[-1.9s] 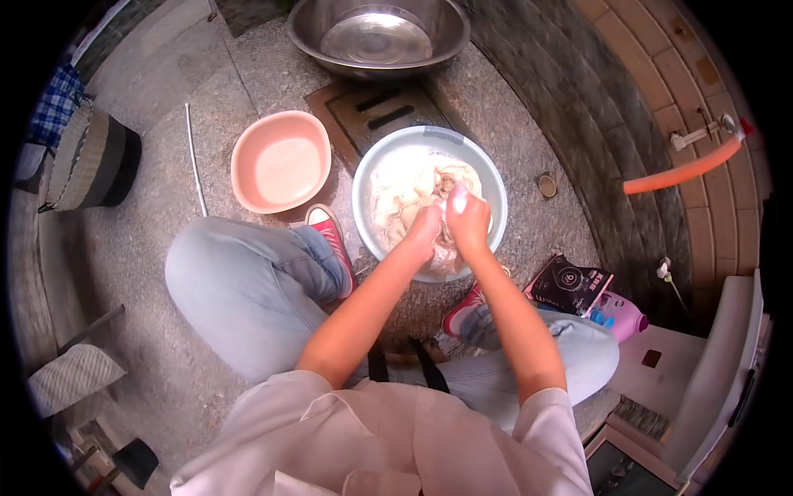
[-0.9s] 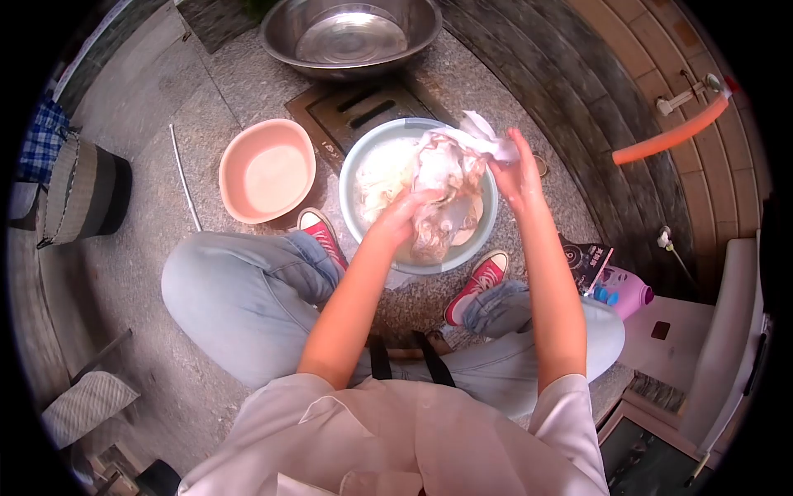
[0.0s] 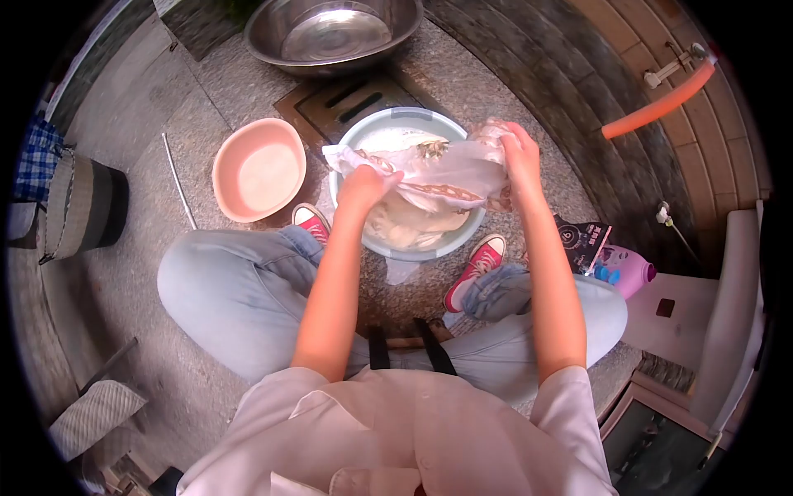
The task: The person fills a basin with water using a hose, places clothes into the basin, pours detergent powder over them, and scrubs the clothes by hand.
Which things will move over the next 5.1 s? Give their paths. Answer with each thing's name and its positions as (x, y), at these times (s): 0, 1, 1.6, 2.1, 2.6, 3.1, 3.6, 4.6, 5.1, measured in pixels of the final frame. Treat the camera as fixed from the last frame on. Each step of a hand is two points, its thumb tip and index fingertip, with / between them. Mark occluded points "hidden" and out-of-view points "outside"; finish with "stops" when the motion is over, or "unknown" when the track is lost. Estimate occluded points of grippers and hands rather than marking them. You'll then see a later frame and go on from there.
wet white garment with embroidered trim: (436, 176) (430, 188) (418, 190) (427, 207) (433, 194) (431, 181) (414, 189) (441, 184) (446, 185)
left hand: (405, 167)/(390, 168) (397, 149)/(409, 159) (406, 170)/(415, 179) (423, 171)/(437, 178) (412, 165)/(408, 163) (389, 141)/(399, 147) (399, 164)/(414, 167) (424, 175)/(418, 144) (430, 191)/(426, 155)
right hand: (502, 136)/(493, 127) (479, 144)/(472, 142) (394, 190)/(402, 203) (445, 145)/(446, 160) (478, 138)/(479, 145) (481, 156)/(469, 140) (398, 171)/(404, 186) (495, 135)/(483, 146) (494, 130)/(483, 138)

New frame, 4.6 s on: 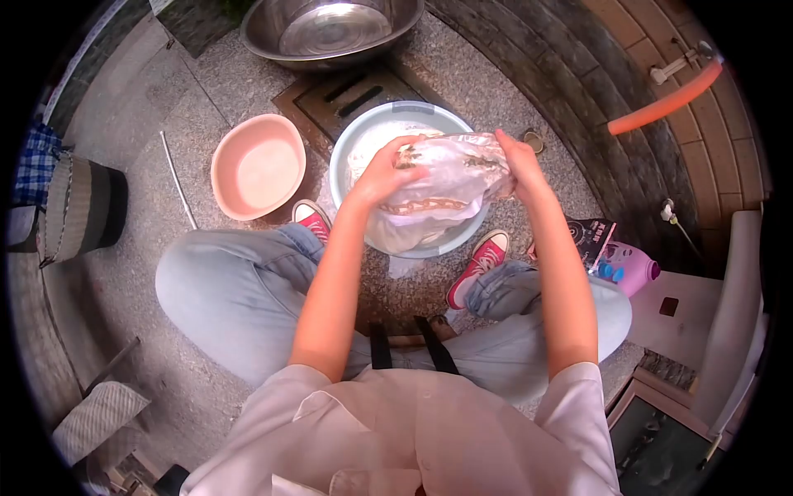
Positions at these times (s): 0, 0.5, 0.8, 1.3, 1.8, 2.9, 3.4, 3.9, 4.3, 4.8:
wet white garment with embroidered trim: (444, 181) (448, 182) (434, 181) (424, 187) (404, 186) (407, 190) (415, 199) (417, 196) (422, 199) (424, 206)
left hand: (425, 172)/(419, 139) (432, 188)/(428, 151) (424, 168)/(420, 171) (412, 156)/(415, 156) (388, 157)/(390, 144) (408, 166)/(421, 168) (415, 174)/(429, 180) (415, 173)/(426, 177) (416, 167)/(430, 172) (434, 159)/(445, 168)
right hand: (499, 130)/(486, 141) (498, 125)/(486, 134) (459, 163)/(468, 123) (444, 161)/(444, 156) (438, 183)/(434, 152) (416, 159)/(421, 180) (418, 162)/(422, 183) (427, 156)/(426, 177) (433, 158)/(432, 180) (442, 141)/(442, 159)

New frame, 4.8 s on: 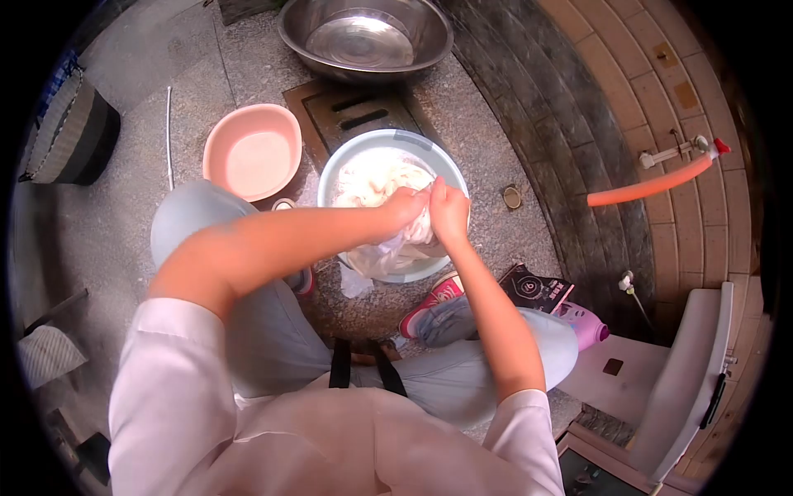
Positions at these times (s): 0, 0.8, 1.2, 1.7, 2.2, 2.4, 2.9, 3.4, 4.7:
wet white garment with embroidered trim: (406, 233) (410, 207) (410, 209) (399, 216) (397, 214) (424, 199) (411, 172) (431, 181) (379, 206)
left hand: (427, 193)/(434, 203) (457, 173)/(454, 185) (444, 169)/(442, 181) (426, 142)/(428, 164) (431, 140)/(438, 159) (462, 140)/(459, 157) (399, 136)/(392, 127) (402, 145)/(410, 148) (394, 192)/(409, 202)
right hand: (439, 178)/(433, 195) (458, 160)/(445, 178) (456, 158)/(443, 177) (446, 158)/(434, 177) (440, 151)/(432, 170) (467, 157)/(468, 167) (476, 195)/(473, 176) (496, 171)/(491, 136) (403, 201)/(401, 207)

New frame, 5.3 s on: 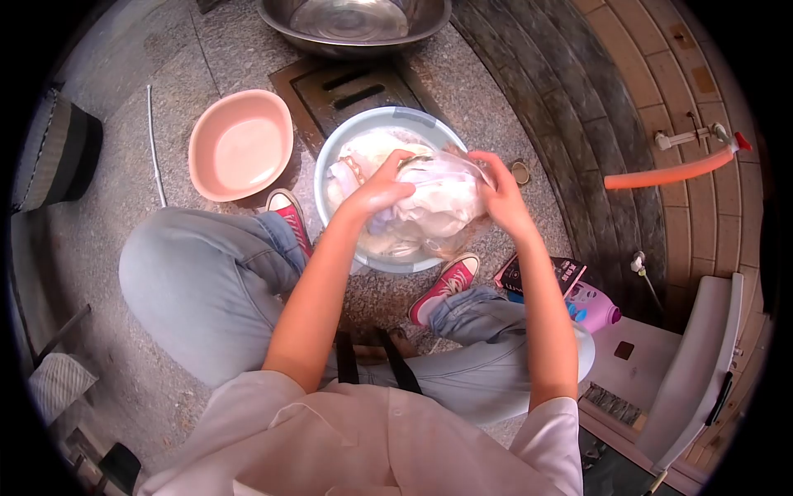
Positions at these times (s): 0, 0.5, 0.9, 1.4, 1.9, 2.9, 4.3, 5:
wet white garment with embroidered trim: (428, 196) (404, 208) (385, 201) (408, 210) (426, 205) (409, 205) (433, 188) (431, 182)
left hand: (421, 182)/(421, 165) (418, 177)/(426, 194) (404, 183)/(421, 188) (425, 181)/(432, 199) (411, 188)/(419, 171) (423, 180)/(433, 191) (410, 182)/(405, 119) (416, 157)/(414, 148)
right hand: (476, 183)/(469, 167) (429, 156)/(428, 180) (414, 176)/(410, 191) (438, 171)/(434, 189) (466, 195)/(465, 188) (429, 170)/(424, 183) (499, 156)/(489, 154) (486, 168)/(475, 159)

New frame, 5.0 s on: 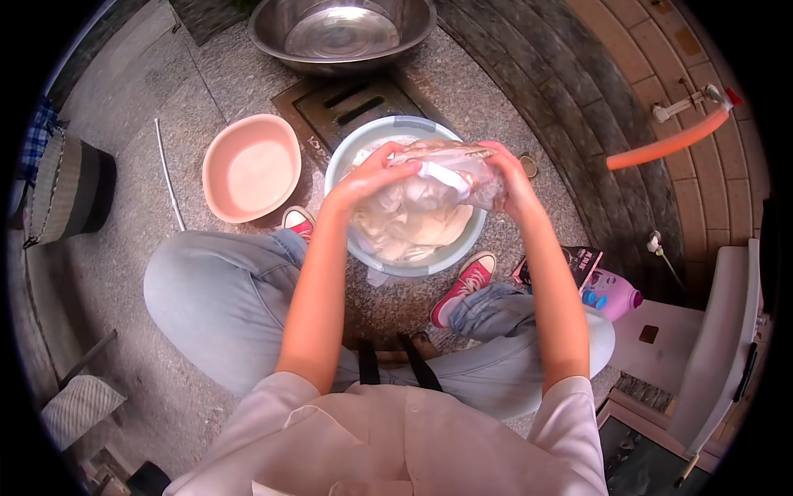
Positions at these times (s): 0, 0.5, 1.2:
wet white garment with embroidered trim: (431, 184) (398, 209) (407, 215)
left hand: (413, 161)/(411, 153) (409, 183)/(419, 190) (446, 194)/(446, 201)
right hand: (483, 164)/(471, 156) (420, 171)/(416, 191) (449, 188)/(451, 202)

